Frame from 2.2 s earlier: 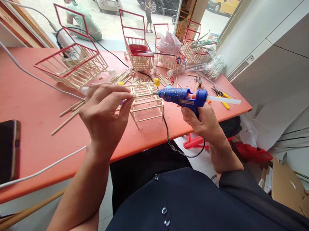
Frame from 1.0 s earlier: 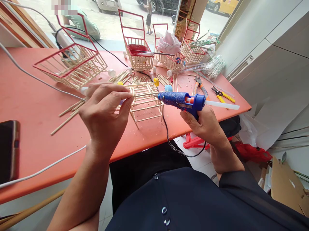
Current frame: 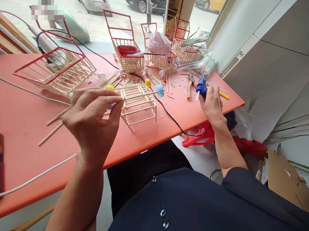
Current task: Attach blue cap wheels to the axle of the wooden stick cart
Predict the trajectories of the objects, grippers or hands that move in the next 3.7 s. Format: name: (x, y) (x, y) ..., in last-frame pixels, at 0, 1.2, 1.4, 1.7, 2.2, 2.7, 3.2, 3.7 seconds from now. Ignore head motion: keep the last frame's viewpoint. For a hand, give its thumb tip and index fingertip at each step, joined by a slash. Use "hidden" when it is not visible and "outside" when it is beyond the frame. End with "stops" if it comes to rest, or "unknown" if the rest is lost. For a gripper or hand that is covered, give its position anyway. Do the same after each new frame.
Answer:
right hand: (200, 96)/(205, 89) (147, 100)/(141, 85) (148, 95)/(146, 90) (150, 93)/(147, 91) (149, 93)/(148, 93) (147, 93)/(148, 93) (147, 92)/(147, 93) (147, 93)/(142, 88)

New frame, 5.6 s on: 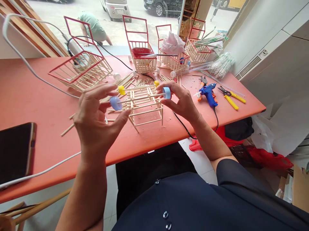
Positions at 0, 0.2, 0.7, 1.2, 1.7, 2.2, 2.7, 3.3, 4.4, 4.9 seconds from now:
left hand: (134, 115)/(115, 85) (129, 115)/(109, 86) (127, 110)/(116, 94) (127, 109)/(116, 93) stops

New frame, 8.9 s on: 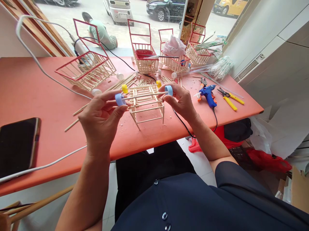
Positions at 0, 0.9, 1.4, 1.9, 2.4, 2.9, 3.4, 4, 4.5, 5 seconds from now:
right hand: (162, 98)/(159, 92) (161, 97)/(159, 93) (161, 99)/(159, 91) (161, 100)/(158, 89) (161, 99)/(158, 90) (161, 99)/(158, 90) (171, 93)/(163, 84) (214, 82)/(214, 81) (203, 96)/(211, 93) unknown

